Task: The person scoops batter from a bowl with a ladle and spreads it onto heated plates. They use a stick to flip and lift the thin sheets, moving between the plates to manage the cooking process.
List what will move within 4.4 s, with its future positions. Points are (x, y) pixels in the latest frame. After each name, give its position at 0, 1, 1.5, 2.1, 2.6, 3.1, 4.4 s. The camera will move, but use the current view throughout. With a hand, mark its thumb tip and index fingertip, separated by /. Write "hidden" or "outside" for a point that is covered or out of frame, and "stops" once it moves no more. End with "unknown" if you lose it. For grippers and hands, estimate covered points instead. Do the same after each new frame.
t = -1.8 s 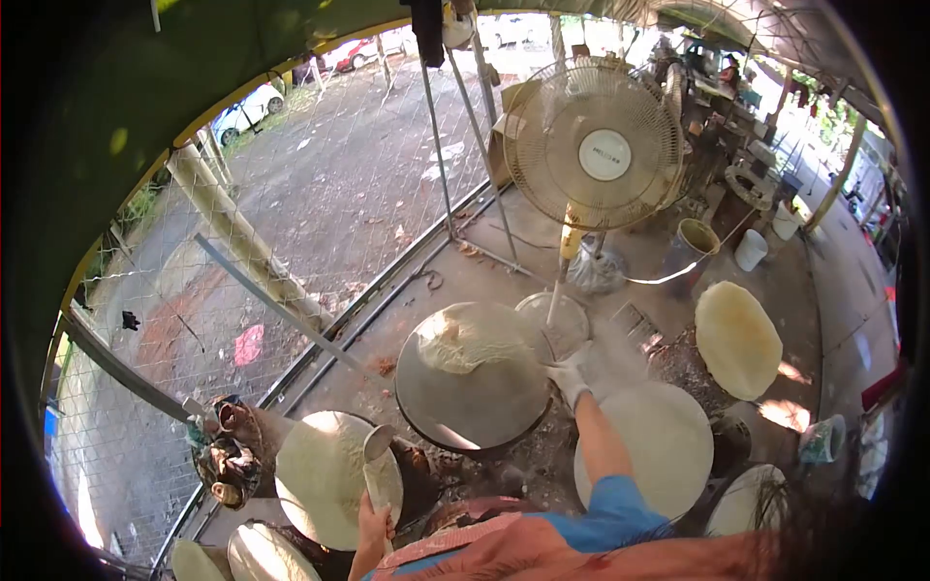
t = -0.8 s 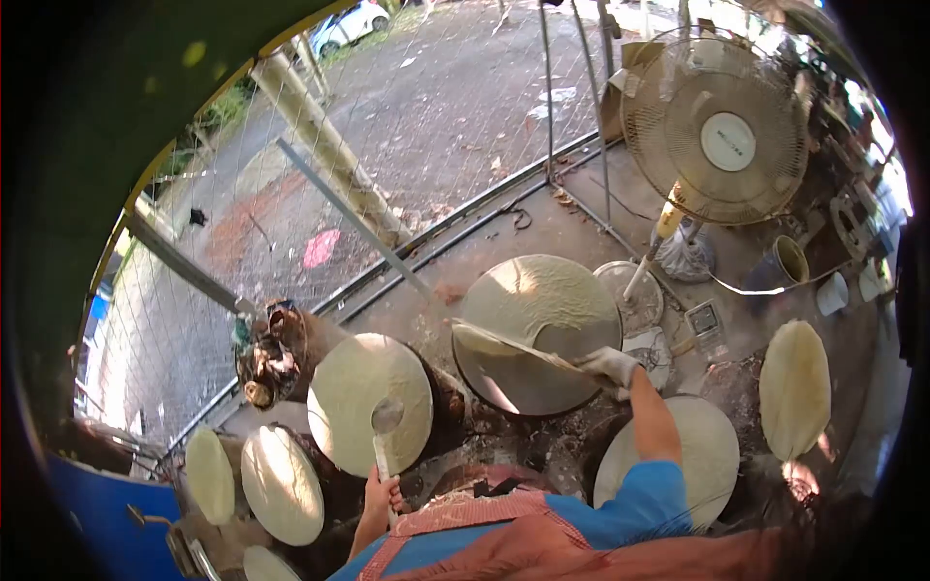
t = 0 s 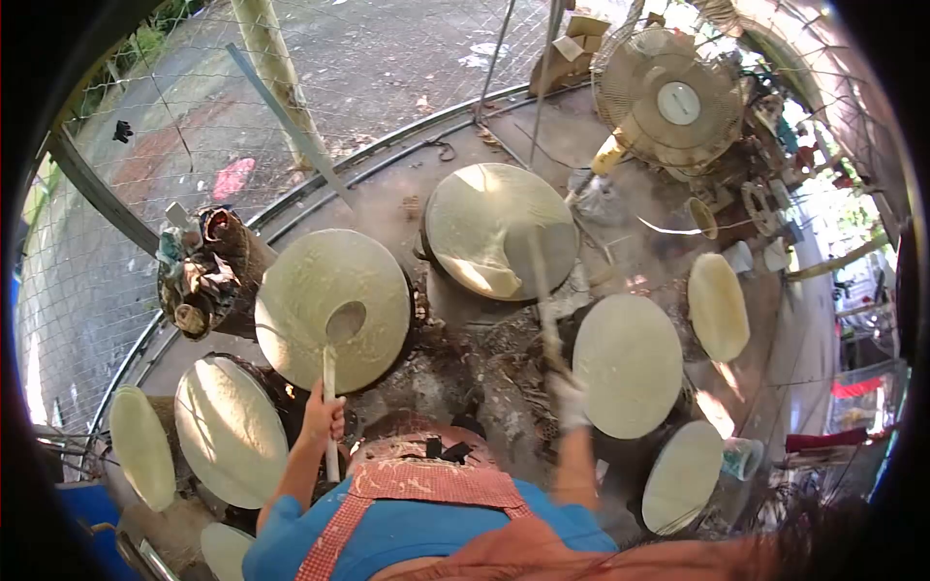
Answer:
metal ladle with wooden handle: (331, 370) (348, 369) (373, 351) (341, 349) (360, 332) (473, 264) (354, 580)
long flat wooden spreading stick: (546, 312) (493, 312) (564, 276) (550, 285) (545, 261) (551, 297) (321, 474)
left hand: (343, 402)/(331, 375) (352, 407)/(347, 383) (378, 390)/(372, 370) (346, 380)/(340, 368) (357, 351)/(348, 362) (487, 278)/(476, 275) (356, 577)/outside
right hand: (551, 379)/(553, 367) (499, 340)/(504, 339) (559, 306)/(558, 311) (540, 317)/(540, 314) (558, 304)/(560, 306) (554, 348)/(559, 347) (390, 493)/(388, 486)

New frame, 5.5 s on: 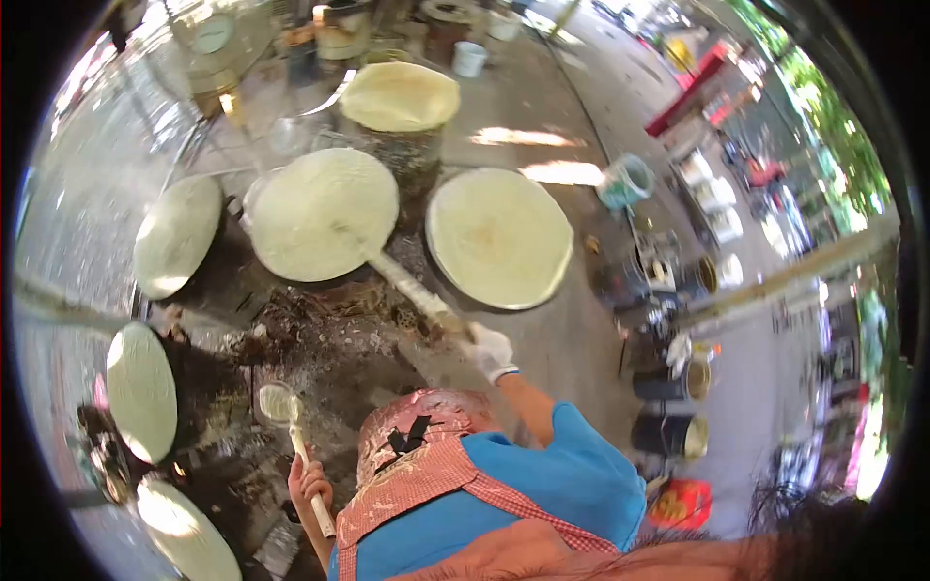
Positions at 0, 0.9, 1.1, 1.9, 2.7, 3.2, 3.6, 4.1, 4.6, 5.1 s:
metal ladle with wooden handle: (298, 443) (390, 403) (392, 412) (377, 405) (288, 384) (293, 377) (298, 398) (419, 536) (510, 580) outside
long flat wooden spreading stick: (407, 285) (497, 327) (489, 324) (624, 82) outside (474, 91) (429, 79) (299, 442) outside (487, 579)
thin round cooked crepe sheet: (500, 238) (500, 238) (503, 235) (566, 134) (425, 66) (399, 97) stops
left hand: (295, 458)/(307, 441) (384, 419)/(402, 401) (386, 425)/(403, 409) (376, 415)/(386, 401) (292, 394)/(295, 382) (290, 373)/(296, 359) (305, 414)/(304, 402) (426, 530)/(424, 525) (515, 574)/(509, 573) outside
right hand: (455, 338)/(465, 327) (550, 291)/(543, 285) (550, 289)/(545, 284) (632, 128)/(635, 128) (479, 22)/(481, 27) (446, 110)/(441, 117) (439, 115)/(452, 119) (324, 377)/(320, 372) (432, 572)/(425, 569) (488, 561)/(469, 554)

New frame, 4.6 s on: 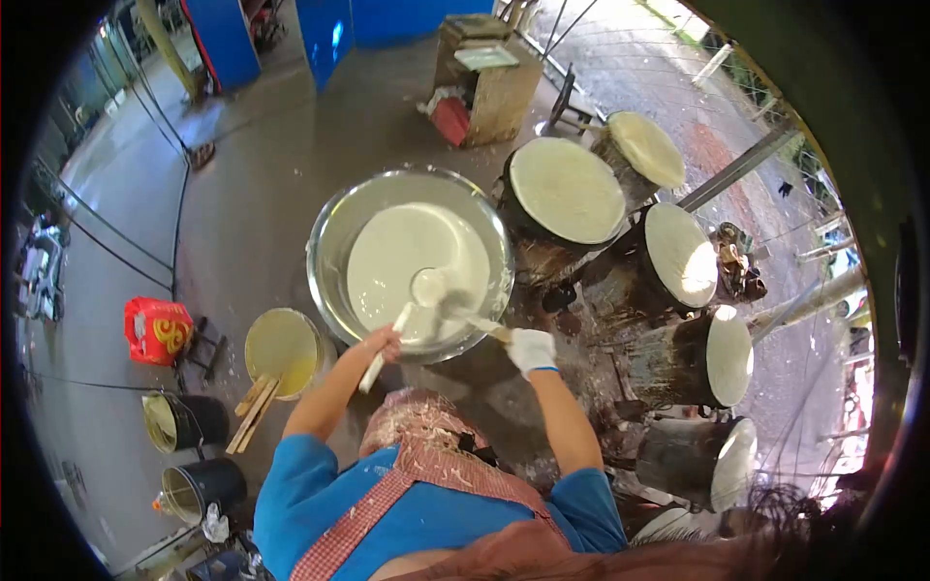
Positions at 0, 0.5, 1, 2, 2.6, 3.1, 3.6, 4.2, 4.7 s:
metal ladle with wooden handle: (403, 321) (398, 302) (363, 58) outside outside outside (577, 567) (570, 537) (549, 523)
long flat wooden spreading stick: (477, 321) (453, 342) (550, 146) outside outside outside outside outside outside
left hand: (401, 333)/(404, 329) (401, 307)/(394, 315) (355, 106)/(365, 66) (563, 576)/(559, 567) outside (563, 576)/outside (564, 551)/(585, 564) (548, 539)/(568, 531) (528, 529)/(541, 520)
right hand: (514, 343)/(518, 344) (474, 386)/(492, 387) (581, 289)/(598, 282) outside outside outside outside outside outside

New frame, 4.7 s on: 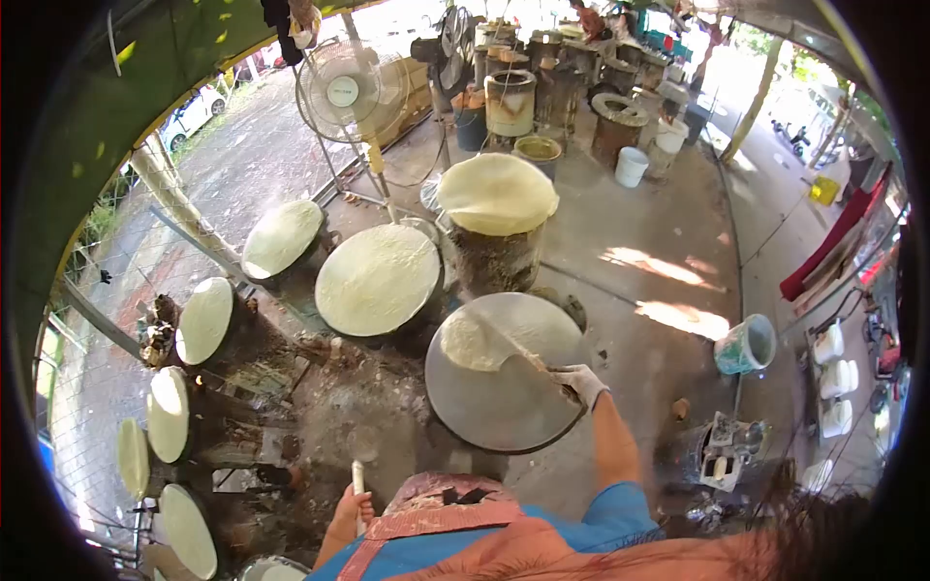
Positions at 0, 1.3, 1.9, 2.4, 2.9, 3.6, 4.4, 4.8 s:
metal ladle with wooden handle: (359, 474) (325, 482) (306, 476) (326, 470) (358, 476) (331, 468) (405, 407) (433, 429)
long flat wooden spreading stick: (520, 350) (565, 452) (466, 442) (497, 456) (574, 389) (504, 414) (540, 442) (496, 472)
left hand: (372, 494)/(365, 479) (328, 497)/(325, 495) (308, 491)/(308, 477) (325, 491)/(329, 474) (359, 496)/(357, 481) (332, 477)/(323, 483) (411, 419)/(405, 413) (438, 433)/(437, 433)
right hand: (558, 374)/(555, 368) (576, 541)/(574, 531) (456, 485)/(462, 484) (496, 499)/(504, 497) (568, 446)/(574, 443) (511, 467)/(510, 463) (545, 481)/(553, 480) (494, 505)/(500, 508)

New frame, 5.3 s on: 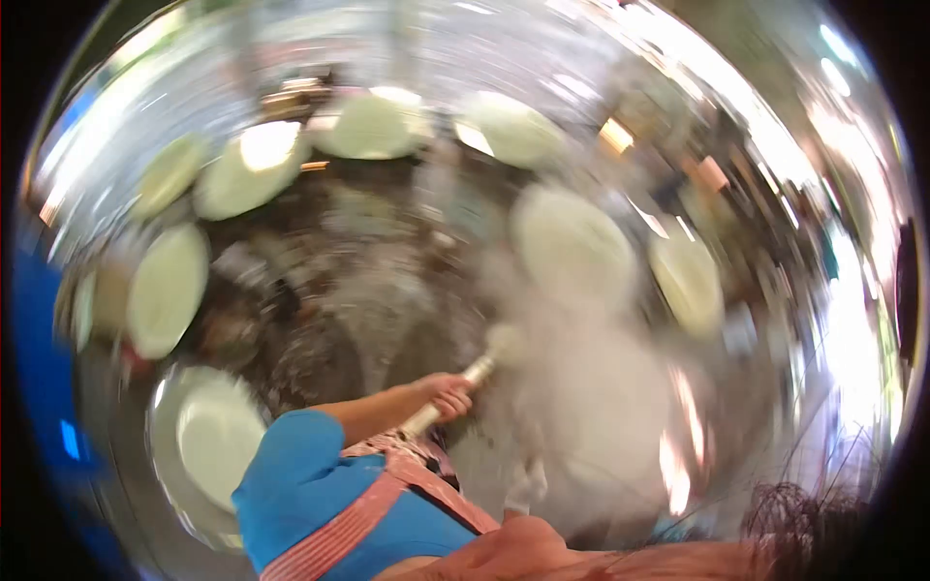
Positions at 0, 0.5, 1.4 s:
metal ladle with wooden handle: (468, 378) (263, 413) (241, 406)
long flat wooden spreading stick: (532, 433) (287, 274) (188, 323)
left hand: (471, 379)/(457, 389) (271, 413)/(272, 419) (252, 413)/(256, 409)
right hand: (522, 457)/(531, 448) (335, 312)/(346, 305) (203, 286)/(193, 283)

